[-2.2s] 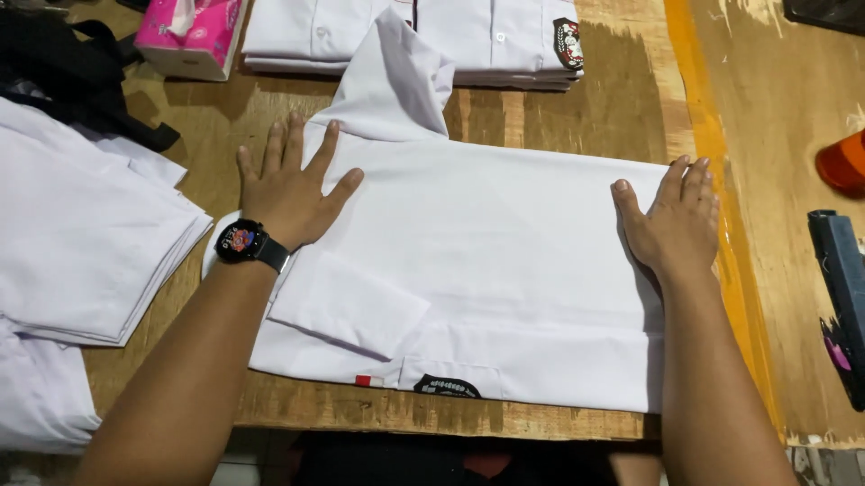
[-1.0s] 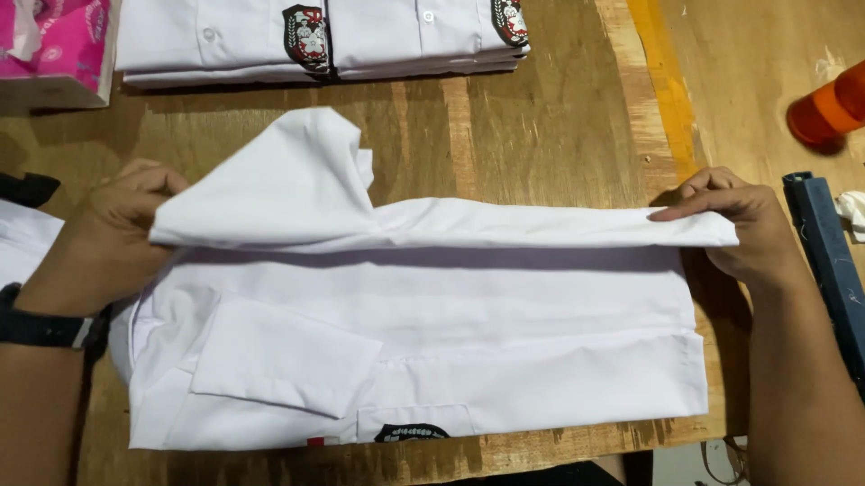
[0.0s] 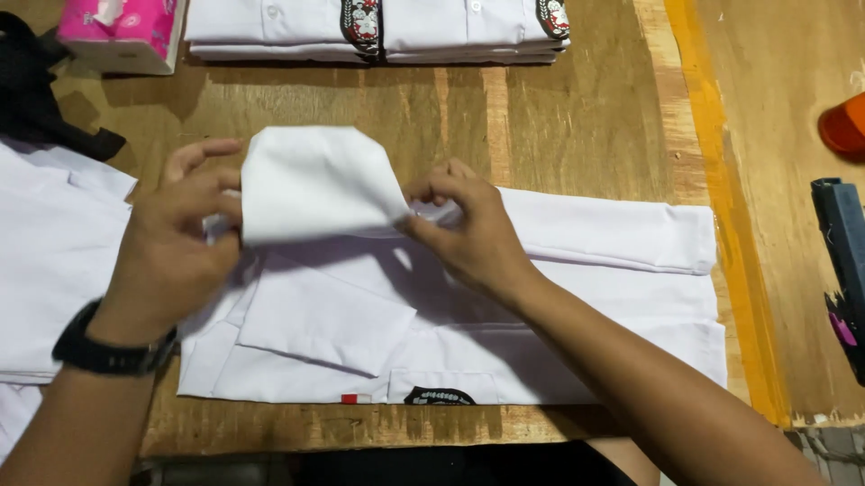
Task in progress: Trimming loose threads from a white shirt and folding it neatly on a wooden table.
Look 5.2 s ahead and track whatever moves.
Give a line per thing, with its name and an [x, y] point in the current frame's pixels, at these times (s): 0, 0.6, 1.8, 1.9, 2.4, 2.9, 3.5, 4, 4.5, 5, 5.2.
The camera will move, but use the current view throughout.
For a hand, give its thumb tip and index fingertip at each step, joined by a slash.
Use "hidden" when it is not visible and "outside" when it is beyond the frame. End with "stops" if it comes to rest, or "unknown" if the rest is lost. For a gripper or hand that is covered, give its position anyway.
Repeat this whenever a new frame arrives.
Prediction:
left hand: [249, 236]/[260, 239] [227, 286]/[269, 261] [252, 191]/[232, 233] [253, 193]/[233, 231] [400, 303]/[405, 214] [465, 300]/[478, 229] [468, 298]/[475, 223] [508, 302]/[509, 249] [429, 303]/[427, 257] [219, 272]/[216, 268] [196, 261]/[184, 226]
right hand: [405, 231]/[404, 218] [684, 313]/[674, 261] [721, 211]/[719, 259] [715, 213]/[718, 268] [608, 280]/[597, 221] [474, 293]/[467, 266] [492, 267]/[496, 267] [537, 231]/[533, 242] [809, 309]/outside [666, 292]/[653, 271] [579, 303]/[571, 267]

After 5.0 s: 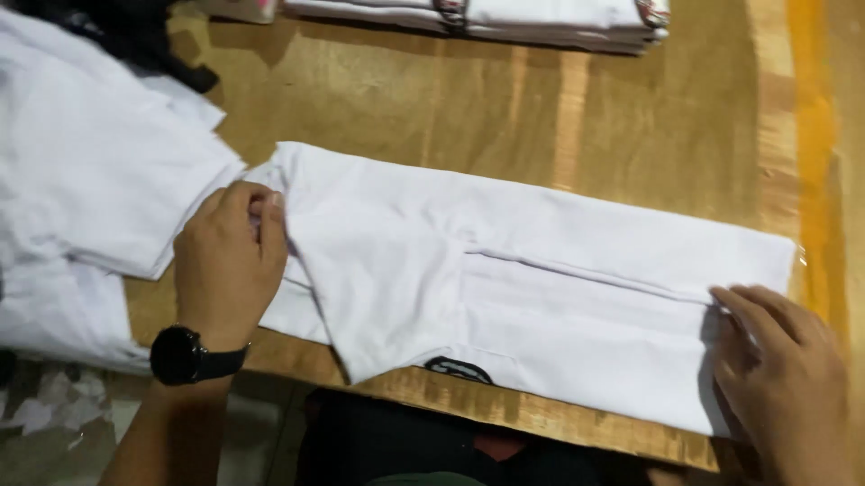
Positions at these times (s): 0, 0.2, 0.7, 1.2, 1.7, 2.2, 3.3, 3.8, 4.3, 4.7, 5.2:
white short-sleeved shirt with badge: [493, 286] [493, 286] [449, 290] [422, 278] [472, 278] [474, 287] [468, 276] [468, 276] [398, 249] [391, 226] [431, 255]
left hand: [284, 204]/[282, 200] [266, 191]/[261, 157] [280, 158]/[309, 150] [274, 156]/[300, 149] [281, 166]/[297, 159] [277, 177]/[290, 179] [434, 301]/[470, 206] [233, 143]/[260, 96] [253, 154]/[269, 159] [304, 168]/[316, 150] [295, 143]/[298, 163]
right hand: [727, 316]/[717, 291] [626, 307]/[626, 267] [348, 369]/[344, 309] [382, 379]/[371, 354] [731, 323]/[718, 280] [796, 313]/[771, 302] [626, 247]/[683, 198] [656, 237]/[716, 182] [289, 266]/[279, 182] [306, 232]/[310, 171] [372, 162]/[407, 168]

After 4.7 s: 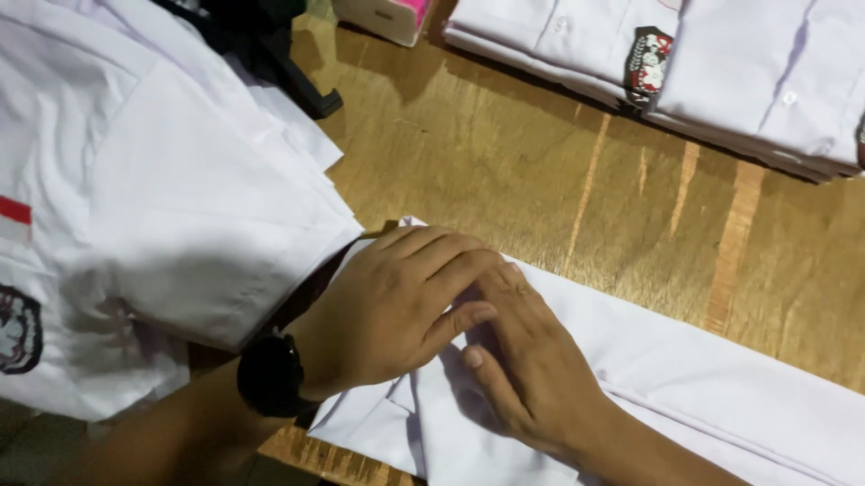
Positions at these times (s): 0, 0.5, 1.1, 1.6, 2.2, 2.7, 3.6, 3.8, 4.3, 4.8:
white short-sleeved shirt with badge: [608, 405] [612, 415] [598, 399] [572, 384] [609, 410] [604, 428] [596, 414] [598, 416] [594, 405] [612, 422]
left hand: [483, 286]/[488, 255] [445, 225]/[429, 236] [414, 214]/[406, 217] [511, 346]/[538, 285] outside/[616, 435] [409, 390]/[396, 371] [404, 375]/[373, 365] [416, 383]/[403, 368] [385, 349]/[398, 325] [377, 377]/[403, 340]
right hand: [462, 357]/[465, 269] [522, 257]/[551, 263] outside outside outside outside outside outside outside outside

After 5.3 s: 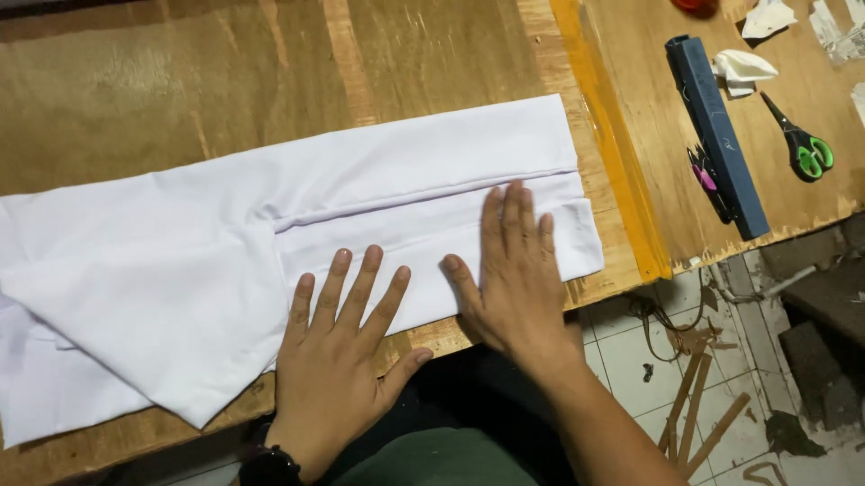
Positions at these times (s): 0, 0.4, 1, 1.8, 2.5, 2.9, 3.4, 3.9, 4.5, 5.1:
white short-sleeved shirt with badge: [304, 246] [304, 246] [304, 246] [304, 246] [280, 262] [284, 259] [295, 252] [287, 254] [294, 253] [300, 253]
left hand: [430, 349]/[407, 267] [98, 343]/[104, 310] [41, 304]/[99, 249] [164, 298]/[112, 183] [107, 390]/[129, 384] [75, 378]/[109, 366] [87, 394]/[122, 361] [88, 382]/[120, 367] [143, 394]/[143, 304] [63, 285]/outside
right hand: [447, 257]/[496, 192] [475, 254]/[527, 179] [290, 271]/[255, 204] [453, 126]/[502, 73] [247, 343]/[214, 334] [270, 324]/[261, 328] [261, 328]/[252, 324] [257, 314]/[266, 306] [244, 342]/[212, 306] [208, 195]/[220, 124]

